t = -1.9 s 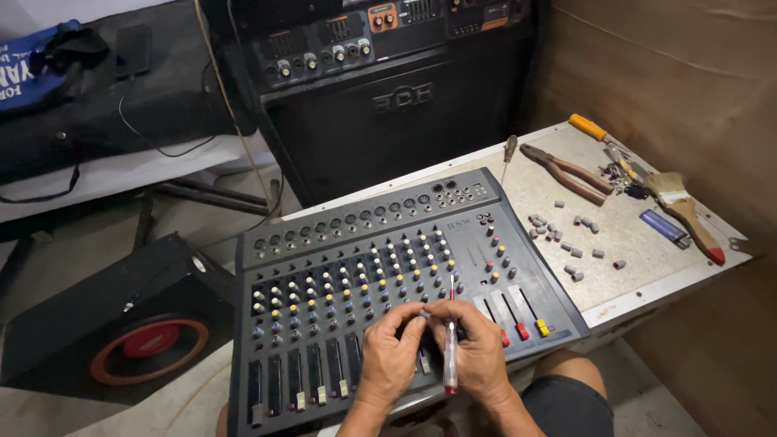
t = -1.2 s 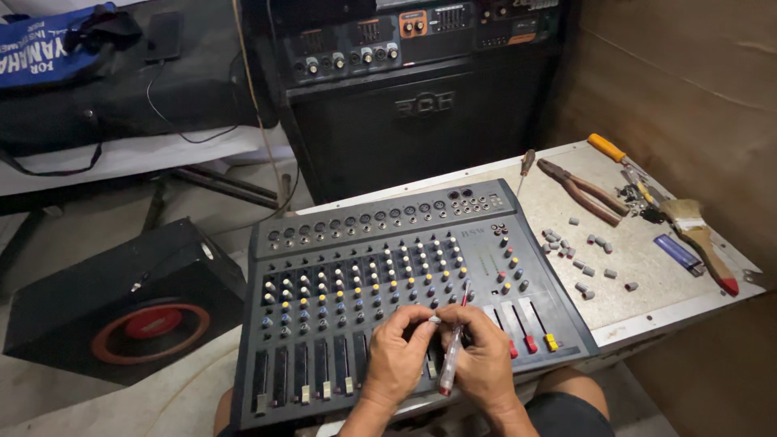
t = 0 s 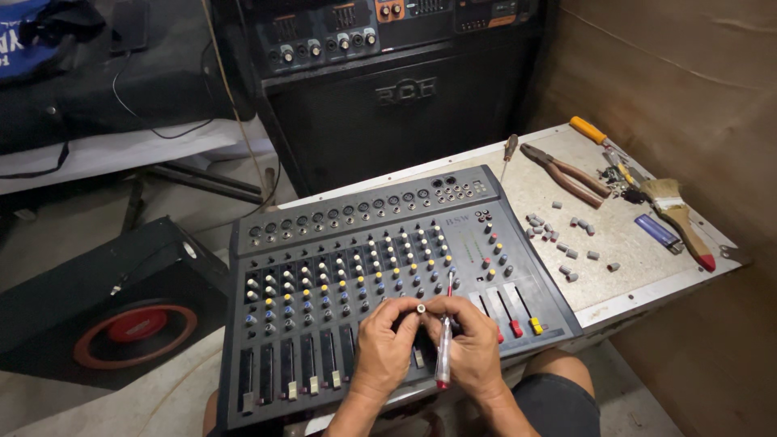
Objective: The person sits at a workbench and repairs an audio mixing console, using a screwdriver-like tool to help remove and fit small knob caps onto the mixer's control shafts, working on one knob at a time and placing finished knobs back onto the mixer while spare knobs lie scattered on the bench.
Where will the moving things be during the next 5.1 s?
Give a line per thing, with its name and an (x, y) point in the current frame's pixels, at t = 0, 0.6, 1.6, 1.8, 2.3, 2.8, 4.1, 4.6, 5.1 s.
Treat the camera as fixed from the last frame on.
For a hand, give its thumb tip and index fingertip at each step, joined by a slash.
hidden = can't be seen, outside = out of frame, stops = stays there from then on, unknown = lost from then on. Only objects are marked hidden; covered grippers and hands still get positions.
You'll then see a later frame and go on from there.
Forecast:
clear-handled screwdriver with red cap: (446, 345) (444, 343) (435, 350) (431, 350) (432, 343) (431, 335) (465, 338) stops
left hand: (416, 315)/(416, 304) (417, 315)/(419, 306) (403, 319)/(402, 309) (402, 318)/(399, 306) (399, 317)/(398, 307) (404, 318)/(403, 307) outside/(467, 417) unknown
right hand: (426, 317)/(434, 306) (425, 315)/(433, 306) (424, 323)/(426, 313) (425, 328)/(425, 312) (424, 323)/(426, 312) (417, 317)/(428, 310) (446, 316)/(450, 300) stops

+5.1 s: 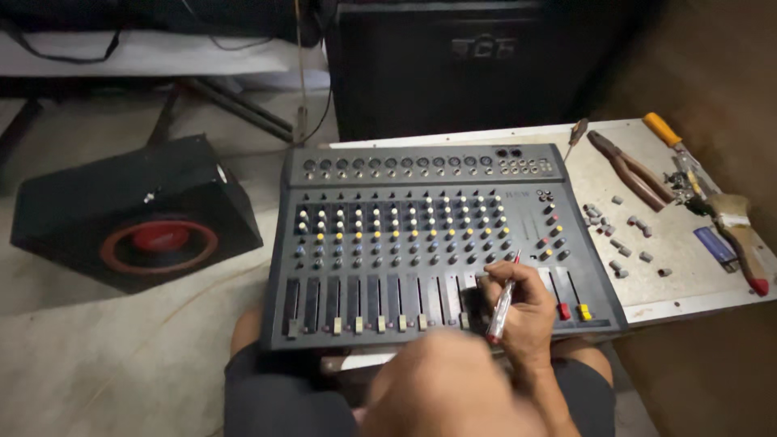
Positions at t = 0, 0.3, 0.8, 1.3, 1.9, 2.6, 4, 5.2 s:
clear-handled screwdriver with red cap: (503, 306) (501, 308) (502, 311) (482, 316) (482, 317) (554, 336) (533, 318) (546, 332)
gray knob cap with white top: hidden (487, 271) (479, 273) (468, 280) (472, 280) (470, 285) (477, 292) (467, 286)
right hand: (487, 283)/(497, 269) (487, 288)/(498, 271) (482, 286)/(491, 275) (472, 291)/(476, 282) (470, 291)/(475, 281) (517, 302)/(499, 297) (499, 295)/(488, 300) (507, 300)/(497, 302)

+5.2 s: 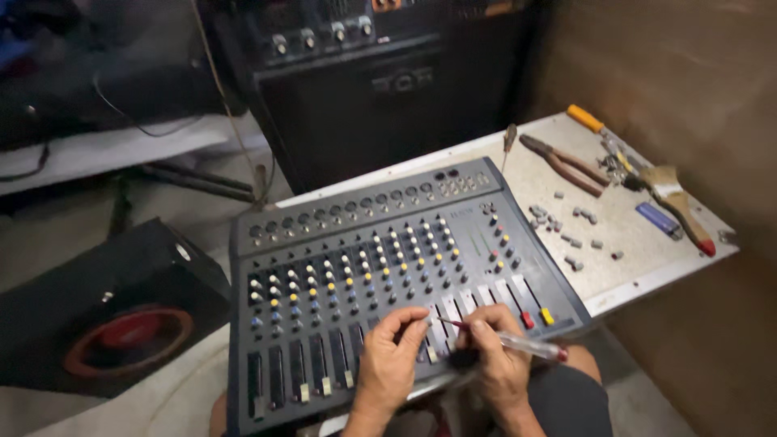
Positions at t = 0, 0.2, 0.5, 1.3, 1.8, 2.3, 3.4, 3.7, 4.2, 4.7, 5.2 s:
clear-handled screwdriver with red cap: (520, 344) (499, 335) (457, 306) (449, 300) (449, 298) (448, 297) (540, 290) (592, 299) (580, 285) (581, 294) (574, 286)
gray knob cap with white top: (431, 317) (427, 312) (379, 267) (356, 236) (358, 236) (357, 242) (362, 243) (362, 243) hidden hidden hidden
left hand: (424, 324)/(427, 316) (422, 317)/(423, 310) (372, 270)/(373, 264) (358, 241)/(354, 239) (363, 238)/(349, 239) (354, 231)/(347, 237) (472, 271)/(464, 272) (528, 281)/(521, 277) (556, 271)/(554, 263) (556, 266)/(562, 264) (562, 263)/(561, 259)
right hand: (476, 319)/(467, 323) (463, 306)/(457, 300) (427, 283)/(426, 275) (420, 279)/(418, 273) (419, 278)/(417, 272) (419, 278)/(417, 273) (518, 261)/(516, 258) (577, 266)/(575, 261) (564, 271)/(583, 265) (567, 281)/(584, 270) (580, 278)/(589, 269)

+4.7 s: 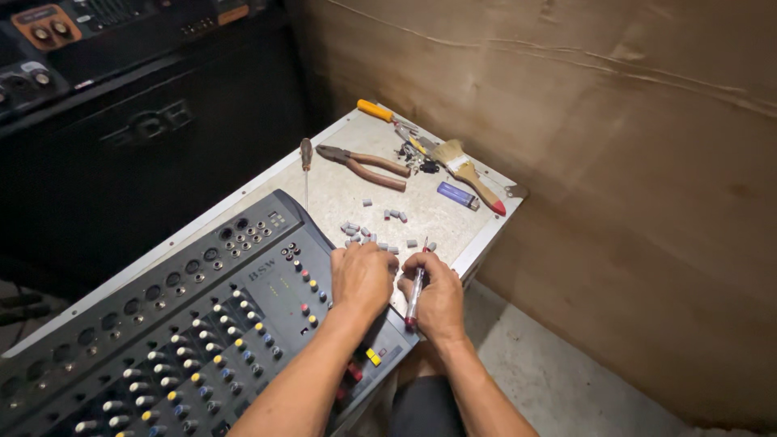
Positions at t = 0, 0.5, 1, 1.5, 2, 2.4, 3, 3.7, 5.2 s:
clear-handled screwdriver with red cap: (416, 291) (410, 283) (441, 268) (438, 263) (428, 267) (443, 254) (421, 247) (430, 244) (420, 271)
gray knob cap with white top: (412, 243) (412, 243) (412, 243) (412, 243) (412, 243) (412, 243) (409, 242) (423, 231) (417, 245)
left hand: (389, 271)/(395, 266) (391, 268)/(390, 262) (393, 276)/(399, 265) (387, 273)/(391, 254) (389, 269)/(392, 253) (381, 251)/(383, 246) (389, 259)/(391, 251) (388, 251)/(386, 243) (364, 257)/(367, 246)
right hand: (401, 283)/(412, 267) (413, 273)/(417, 261) (438, 254)/(441, 242) (437, 250)/(439, 241) (431, 258)/(426, 246) (432, 243)/(438, 240) (412, 243)/(417, 233) (420, 233)/(429, 229) (408, 250)/(424, 247)

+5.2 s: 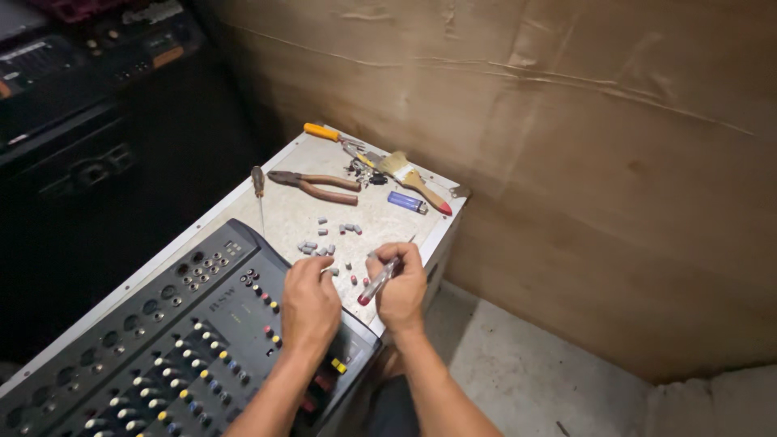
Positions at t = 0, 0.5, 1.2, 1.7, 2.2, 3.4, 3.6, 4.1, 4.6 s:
clear-handled screwdriver with red cap: (381, 279) (246, 435) outside outside outside outside outside outside outside
gray knob cap with white top: (371, 255) (227, 390) outside outside outside outside outside outside outside
left hand: (324, 273)/(326, 262) (222, 413)/(217, 393) outside outside outside outside outside outside outside
right hand: (367, 261)/(381, 256) (233, 401)/(246, 386) outside outside outside outside outside outside outside

